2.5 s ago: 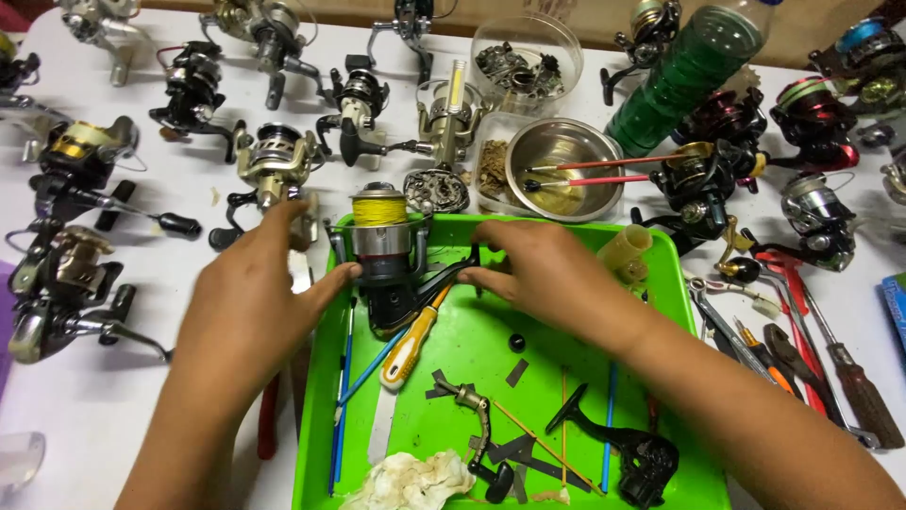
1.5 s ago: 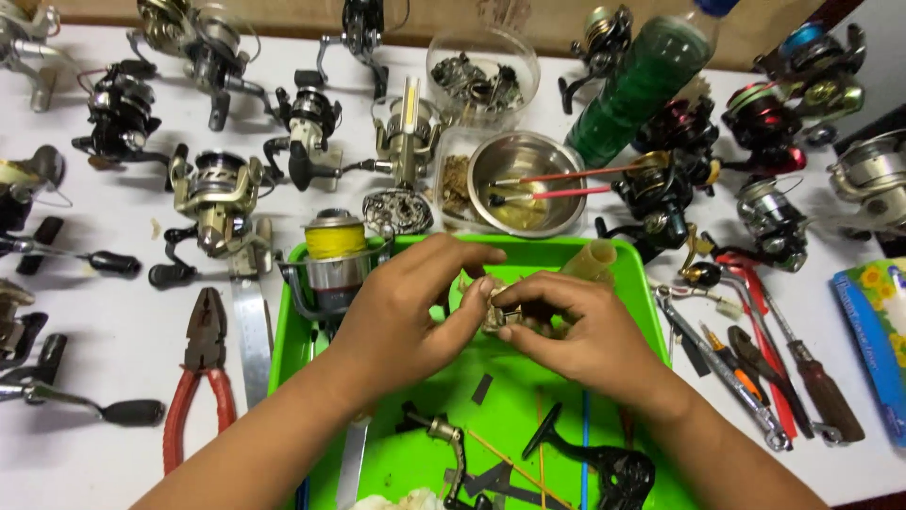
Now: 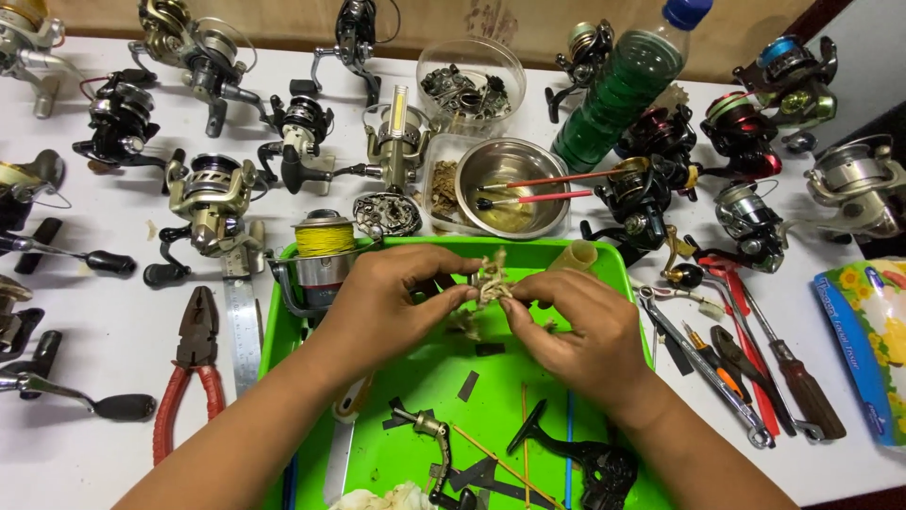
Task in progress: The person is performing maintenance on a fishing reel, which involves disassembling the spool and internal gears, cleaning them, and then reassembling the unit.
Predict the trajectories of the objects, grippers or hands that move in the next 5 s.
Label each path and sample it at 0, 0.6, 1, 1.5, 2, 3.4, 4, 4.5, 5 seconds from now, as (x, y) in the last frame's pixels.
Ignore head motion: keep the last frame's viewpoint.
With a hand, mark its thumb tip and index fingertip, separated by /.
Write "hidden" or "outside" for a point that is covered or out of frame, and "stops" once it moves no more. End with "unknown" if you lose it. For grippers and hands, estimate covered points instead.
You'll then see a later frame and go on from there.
small black screw cap: (474, 286) (484, 297) (491, 304) (494, 304) (491, 305) (488, 308) (470, 285) stops
shredded brown-stained tissue: (490, 288) (477, 324) (482, 326) (487, 325) (485, 327) (482, 326) (485, 299) (492, 297) (493, 307)
left hand: (470, 290)/(479, 264) (478, 320)/(497, 303) (487, 315)/(495, 303) (486, 319)/(493, 299) (489, 313)/(492, 297) (491, 322)/(488, 318) (474, 302)/(471, 283) (475, 311)/(478, 284) (473, 302)/(476, 281)
right hand: (505, 303)/(509, 296) (495, 306)/(492, 305) (498, 309)/(493, 307) (502, 305)/(497, 302) (500, 303)/(498, 302) (499, 316)/(498, 307) (505, 314)/(499, 286) (505, 310)/(496, 276) (507, 303)/(505, 297)

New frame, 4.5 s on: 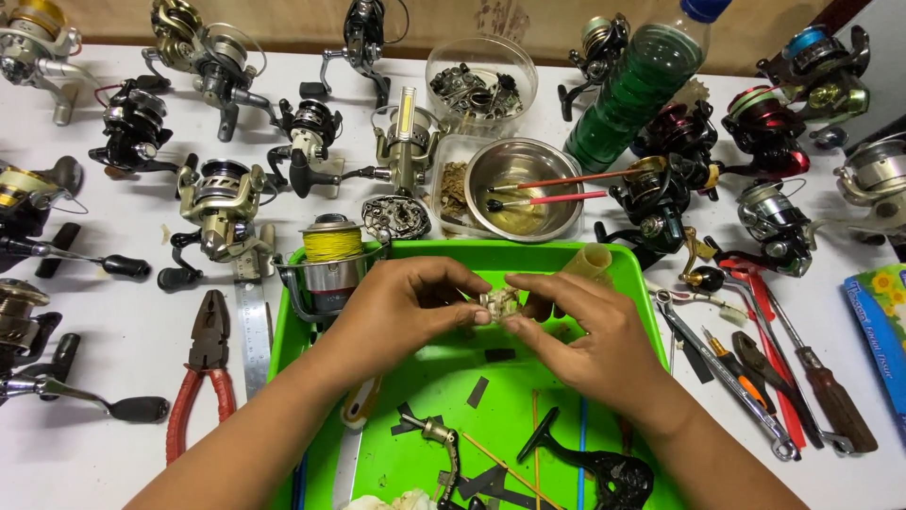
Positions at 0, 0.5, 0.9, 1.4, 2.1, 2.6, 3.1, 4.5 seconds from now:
small black screw cap: (483, 299) (482, 293) (479, 281) (492, 305) (494, 307) (495, 310) (496, 313) (487, 303)
shredded brown-stained tissue: (500, 305) (502, 314) (505, 339) (496, 321) (493, 335) (494, 327) (496, 340) (496, 327)
left hand: (483, 318)/(486, 290) (481, 309)/(484, 287) (481, 296)/(483, 268) (489, 322)/(494, 296) (491, 317)/(495, 295) (494, 314)/(495, 286) (493, 329)/(502, 312) (486, 316)/(491, 297)
right hand: (513, 318)/(504, 283) (516, 310)/(513, 304) (532, 312)/(528, 320) (520, 301)/(517, 297) (511, 316)/(502, 307) (509, 311)/(504, 311) (509, 312)/(506, 315) (514, 312)/(506, 290)

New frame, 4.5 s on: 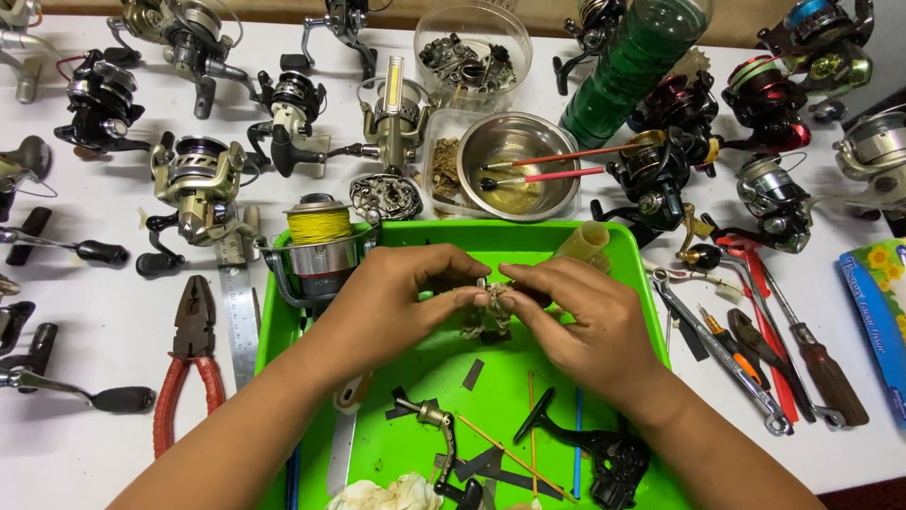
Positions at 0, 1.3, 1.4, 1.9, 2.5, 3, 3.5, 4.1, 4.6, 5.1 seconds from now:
small black screw cap: (481, 283) (482, 285) (484, 292) hidden hidden (472, 362) stops
shredded brown-stained tissue: (491, 307) (477, 314) (479, 322) (504, 322) stops
metal reel crank handle with black knob: (447, 433) (447, 433) (447, 433) (447, 433) (437, 434) (499, 334) (502, 304) (493, 291) stops
left hand: (481, 296)/(486, 277) (475, 279)/(497, 277) (475, 284)/(498, 282) (445, 267)/(471, 246) (375, 250)/(423, 218) (460, 273)/(493, 252) (492, 324)/(506, 292) (488, 308)/(495, 275) (480, 303)/(493, 287) (485, 304)/(496, 284)
right hand: (509, 292)/(501, 270) (501, 293)/(491, 286) (498, 294)/(491, 295) (463, 370)/(462, 359) (424, 426)/(452, 410) (505, 319)/(514, 312) (508, 312)/(514, 282) (527, 304)/(534, 274) (530, 301)/(528, 281) (523, 298)/(525, 278)

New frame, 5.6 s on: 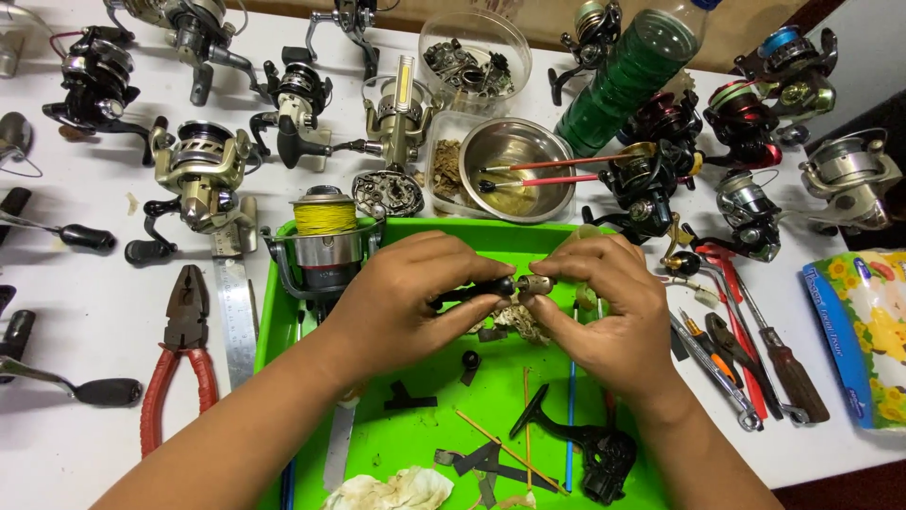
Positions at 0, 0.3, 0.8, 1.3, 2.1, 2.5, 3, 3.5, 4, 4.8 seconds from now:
shredded brown-stained tissue: (517, 320) (517, 320) (517, 320) (517, 320) (517, 320) (530, 311) (551, 306) (523, 321) (522, 314) (524, 308)
metal reel crank handle with black knob: (504, 286) (504, 277) (503, 285) (495, 271) (478, 243) (484, 263) (496, 291) (490, 296) (489, 281) (512, 293)
left hand: (501, 298)/(510, 276) (499, 292)/(513, 268) (486, 294)/(508, 294) (477, 282)/(493, 280) (462, 254)/(475, 233) (479, 271)/(488, 253) (495, 302)/(501, 284) (493, 316)/(491, 287) (485, 297)/(489, 275) (492, 305)/(496, 298)
right hand: (530, 291)/(534, 266) (533, 289)/(540, 268) (534, 277)/(535, 277) (537, 271)/(533, 244) (564, 342)/(561, 333) (570, 334)/(561, 323) (548, 284)/(540, 283) (518, 300)/(512, 291) (512, 293)/(505, 276) (515, 309)/(506, 310)

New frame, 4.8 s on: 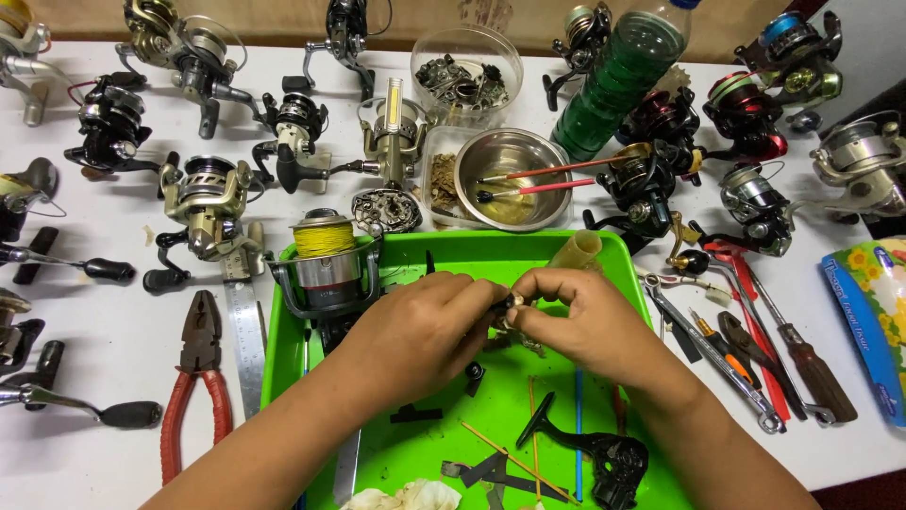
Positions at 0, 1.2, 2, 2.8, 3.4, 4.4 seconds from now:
shredded brown-stained tissue: (511, 319) (496, 314) (500, 327) (507, 327) (494, 315) (492, 321)
metal reel crank handle with black knob: (503, 303) (483, 288) (490, 298) (505, 305) (488, 294) (503, 292)
left hand: (485, 316)/(488, 309) (474, 306)/(484, 281) (493, 321)/(507, 282) (493, 316)/(507, 300) (485, 307)/(497, 290) (478, 303)/(495, 290)
right hand: (511, 318)/(503, 319) (513, 296)/(498, 297) (510, 310)/(496, 302) (521, 306)/(498, 321) (502, 308)/(504, 287) (512, 294)/(501, 297)

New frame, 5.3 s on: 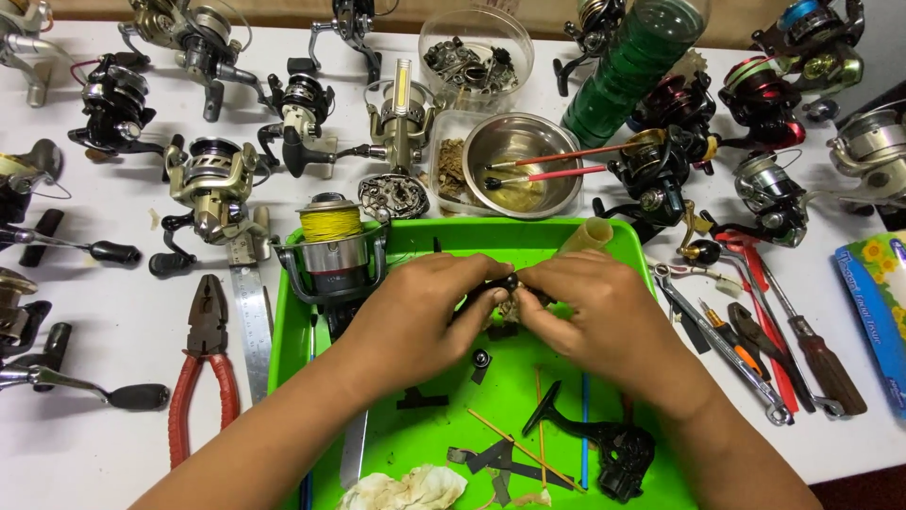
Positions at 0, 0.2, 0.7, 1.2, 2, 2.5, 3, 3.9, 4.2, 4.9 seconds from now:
shredded brown-stained tissue: (505, 309) (501, 306) (510, 308) (517, 305) (508, 304) (512, 309) (512, 309) (512, 309) (503, 305) (478, 316)
metal reel crank handle with black knob: (498, 283) (498, 282) (509, 281) (499, 264) (491, 260) (491, 275) (488, 261) (473, 254) (462, 239) (462, 224)
left hand: (497, 296)/(509, 284) (492, 295)/(505, 280) (495, 293)/(512, 279) (490, 272)/(505, 245) (490, 278)/(497, 247) (488, 299)/(494, 269) (487, 278)/(498, 254) (477, 262)/(489, 252) (463, 247)/(476, 232) (458, 235)/(467, 220)
right hand: (521, 291)/(513, 285) (513, 286)/(516, 281) (532, 281)/(505, 287) (532, 265)/(518, 259) (510, 299)/(511, 245) (534, 271)/(534, 246) (521, 277)/(529, 245) (524, 320)/(518, 293) (536, 300)/(532, 298) (488, 312)/(497, 316)

